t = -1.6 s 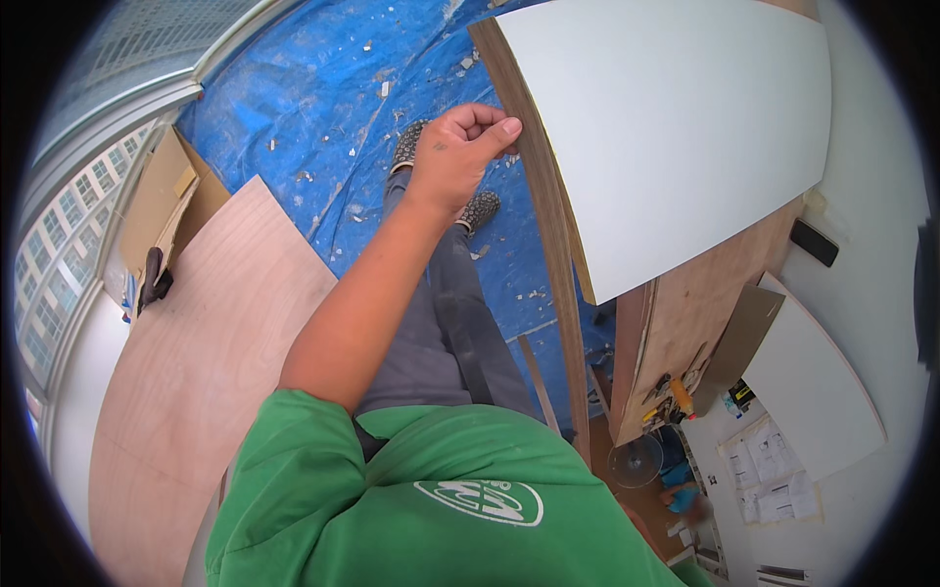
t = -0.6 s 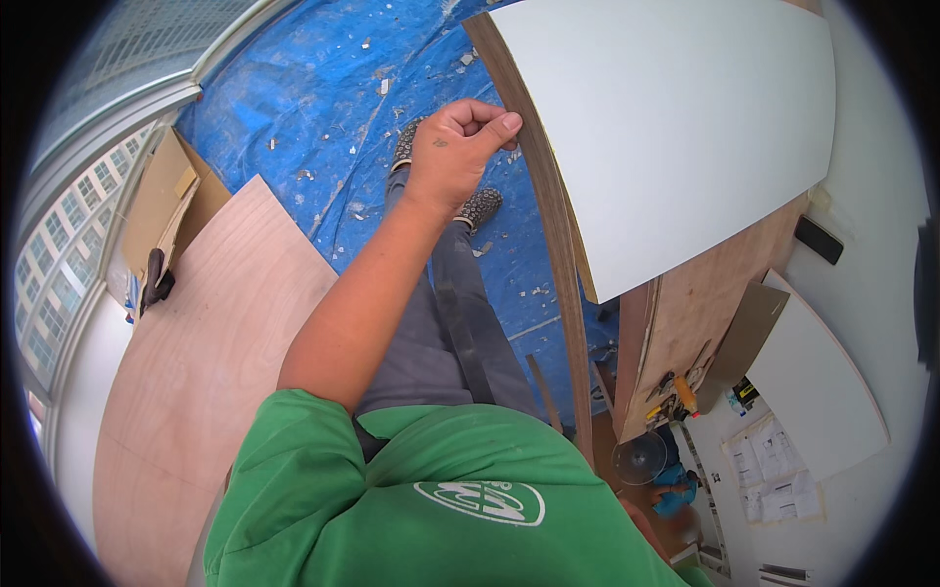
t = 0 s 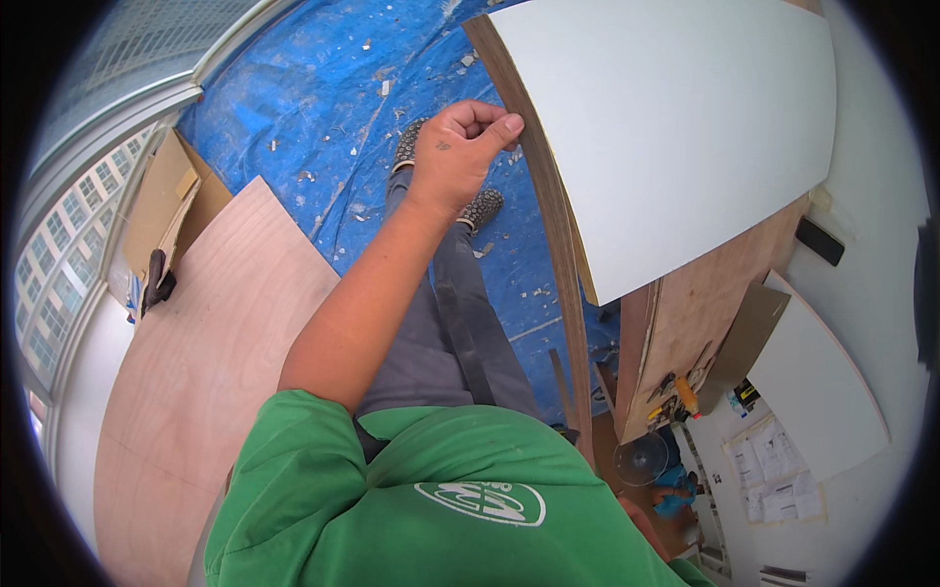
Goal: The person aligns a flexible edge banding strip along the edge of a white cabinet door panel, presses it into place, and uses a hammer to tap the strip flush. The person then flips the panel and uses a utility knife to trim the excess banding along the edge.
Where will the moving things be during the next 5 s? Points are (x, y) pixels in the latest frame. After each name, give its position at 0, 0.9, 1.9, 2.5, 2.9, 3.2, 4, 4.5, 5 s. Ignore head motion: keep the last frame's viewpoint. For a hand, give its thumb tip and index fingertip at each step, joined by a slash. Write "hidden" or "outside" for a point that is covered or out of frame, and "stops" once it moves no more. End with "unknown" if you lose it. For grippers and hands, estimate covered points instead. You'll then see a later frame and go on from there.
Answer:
brown wood-grain edge banding strip: (561, 242) (563, 224) (566, 228) (563, 248) (572, 255) (573, 255) (575, 259) stops
left hand: (517, 119)/(513, 122) (465, 32)/(479, 27) (479, 33)/(482, 27) (529, 172)/(535, 169) (537, 168)/(541, 166) (536, 166)/(536, 167) (542, 170)/(536, 167) (548, 181)/(542, 177) (558, 213)/(552, 214)
right hand: (584, 497)/(580, 501) (592, 499)/(589, 504) (589, 496)/(584, 505) (585, 495)/(580, 506) (588, 489)/(583, 506) (585, 490)/(581, 504) (585, 483)/(580, 497) stops

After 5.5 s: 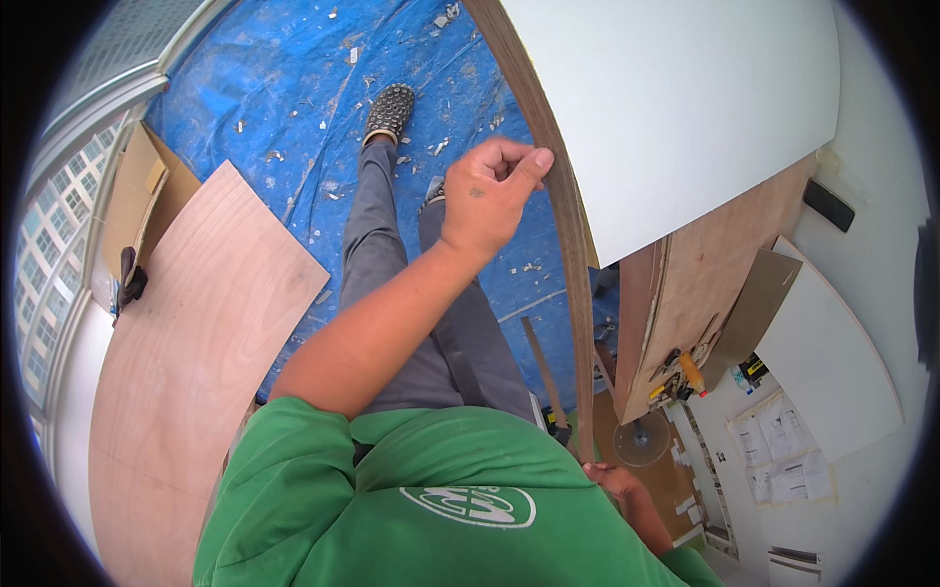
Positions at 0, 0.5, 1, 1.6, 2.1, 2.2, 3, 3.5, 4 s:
brown wood-grain edge banding strip: (571, 227) (570, 234) (567, 232) (578, 237) (590, 225) stops
left hand: (545, 156)/(538, 164) (551, 187)/(553, 193) (551, 183)/(553, 184) (568, 241)/(577, 242) (580, 273)/(592, 280) (583, 273)/(593, 281) (587, 262)/(597, 268) stops
right hand: (585, 464)/(580, 478) (586, 460)/(582, 475) (589, 453)/(587, 463) (580, 443)/(575, 455) (578, 437)/(574, 442) (578, 435)/(574, 440) (570, 418)/(565, 432) stops

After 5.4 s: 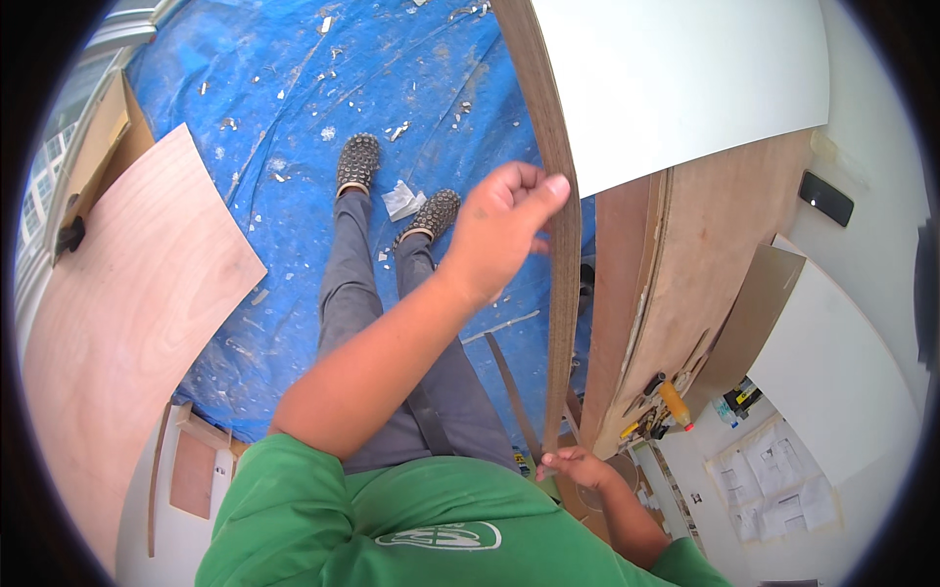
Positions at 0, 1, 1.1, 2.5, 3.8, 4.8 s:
left hand: (556, 174)/(552, 187) (539, 189)/(557, 207) (538, 187)/(560, 203) (569, 38)/(509, 50) (529, 43)/(520, 34) (544, 101)/(531, 67)
right hand: (544, 457)/(538, 471) (525, 460)/(519, 466) (527, 460)/(521, 465) (529, 458)/(525, 468) stops

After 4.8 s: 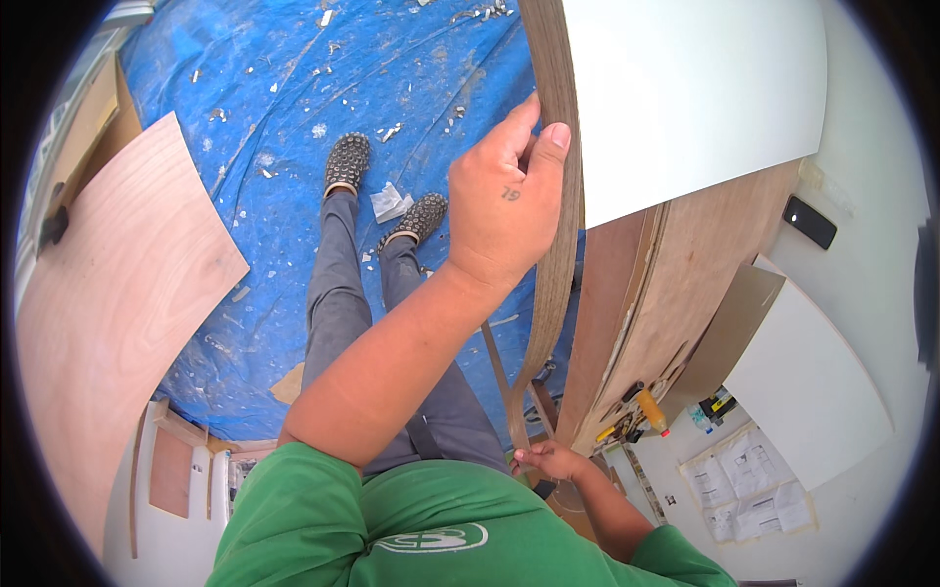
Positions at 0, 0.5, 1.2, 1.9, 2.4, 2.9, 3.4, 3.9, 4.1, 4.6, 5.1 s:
brown wood-grain edge banding strip: (566, 217) (565, 219) (563, 222) (567, 226) (575, 220) (574, 219) (568, 219) (557, 224) (557, 224) (550, 220) (543, 215)
left hand: (561, 131)/(549, 94) (565, 134)/(549, 97) (567, 164)/(552, 165) (565, 190)/(550, 186) (566, 226)/(560, 218) (566, 223)/(559, 217) (574, 195)/(565, 176) (545, 72)/(547, 57) outside (535, 8)/(522, 29) (572, 107)/(544, 94)
right hand: (514, 454)/(511, 465) (515, 452)/(512, 464) (515, 451)/(513, 463) (514, 451)/(511, 463) (512, 451)/(510, 462) (514, 449)/(510, 462) (509, 449)/(506, 463) (500, 450)/(498, 463) stops

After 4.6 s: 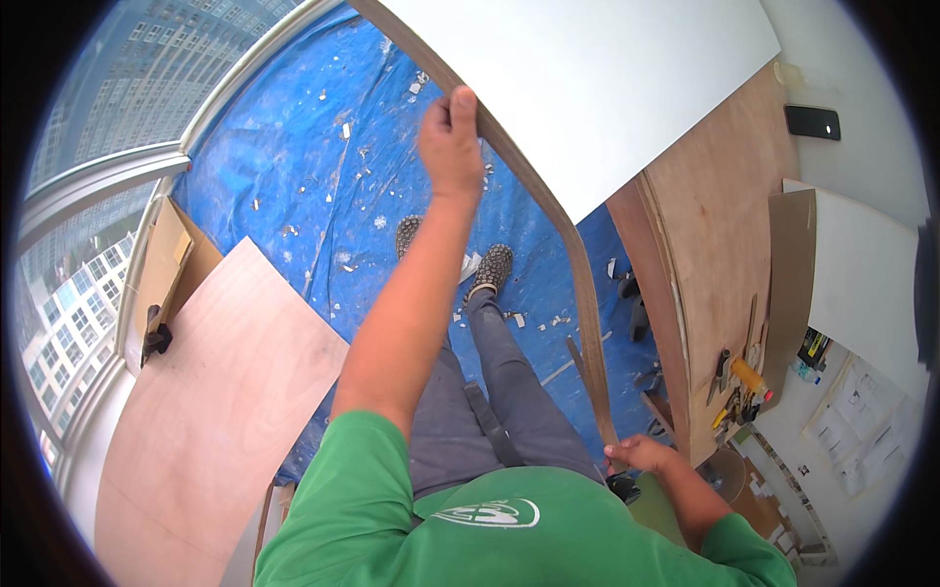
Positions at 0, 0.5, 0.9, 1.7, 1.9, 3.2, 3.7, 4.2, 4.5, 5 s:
brown wood-grain edge banding strip: (567, 230) (563, 229) (558, 229) (560, 231) (560, 231) (550, 239) (539, 234) (605, 280) (587, 261) (545, 238)
white cabinet door panel: (609, 44) (609, 44) (609, 44) (609, 44) (609, 44) (609, 44) (609, 44) (609, 44) (609, 44) outside
left hand: (466, 89)/(474, 101) (525, 144)/(511, 141) (517, 127)/(506, 133) (529, 125)/(514, 125) (530, 126)/(514, 127) (563, 224)/(493, 176) (545, 301)/(517, 250) (618, 409)/(654, 386) (569, 269)/(565, 229) outside
right hand: (604, 451)/(607, 463) (601, 451)/(601, 464) (598, 450)/(597, 462) (600, 448)/(601, 461) (601, 448)/(602, 460) (624, 435)/(622, 447) (642, 440)/(637, 444) (627, 473)/(624, 470) (619, 463)/(619, 459) (625, 450)/(634, 443)

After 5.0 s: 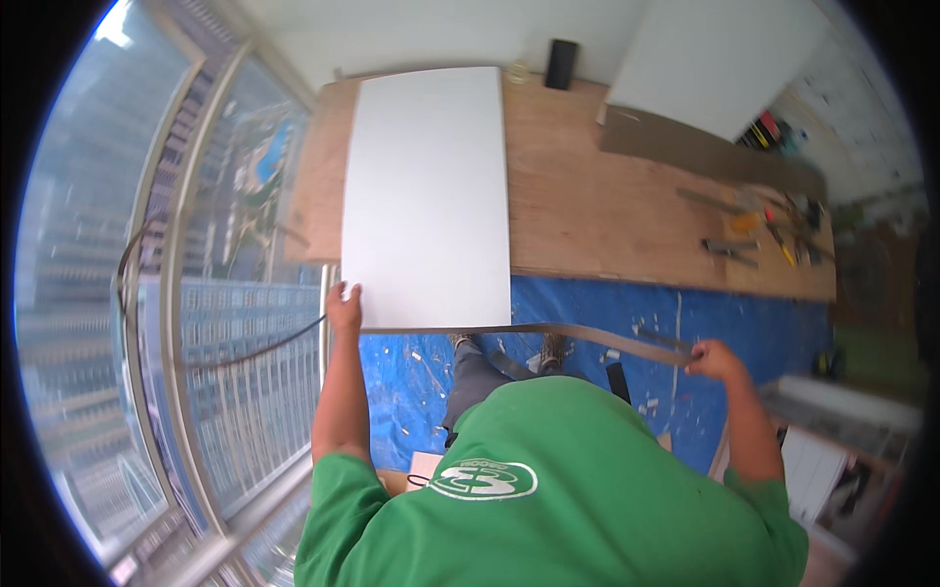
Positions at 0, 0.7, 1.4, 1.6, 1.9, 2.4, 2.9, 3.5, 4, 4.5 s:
brown wood-grain edge banding strip: (529, 327) (552, 334) (554, 335) (575, 332) (568, 332) (561, 329) (561, 328) (541, 320) (576, 277) (640, 229)
white cabinet door panel: (427, 183) (436, 190) (422, 186) (423, 184) (423, 186) (425, 178) (422, 180) (403, 172) (347, 94) (370, 40)
left hand: (360, 284)/(343, 283) (365, 258)/(369, 266) (361, 241)/(372, 236) (366, 228)/(375, 224) (368, 187)/(379, 198) (375, 161)/(383, 167) (378, 142)/(384, 142) (337, 143)/(344, 136) (205, 151)/(219, 129) (131, 120)/(145, 94)
right hand: (687, 375)/(693, 364) (693, 385)/(702, 371) (704, 381)/(714, 376) (710, 375)/(720, 370) (711, 368)/(720, 362) (699, 354)/(707, 347) (698, 346)/(701, 335) (690, 349)/(695, 350) (717, 328)/(725, 338) (815, 235)/(817, 241)

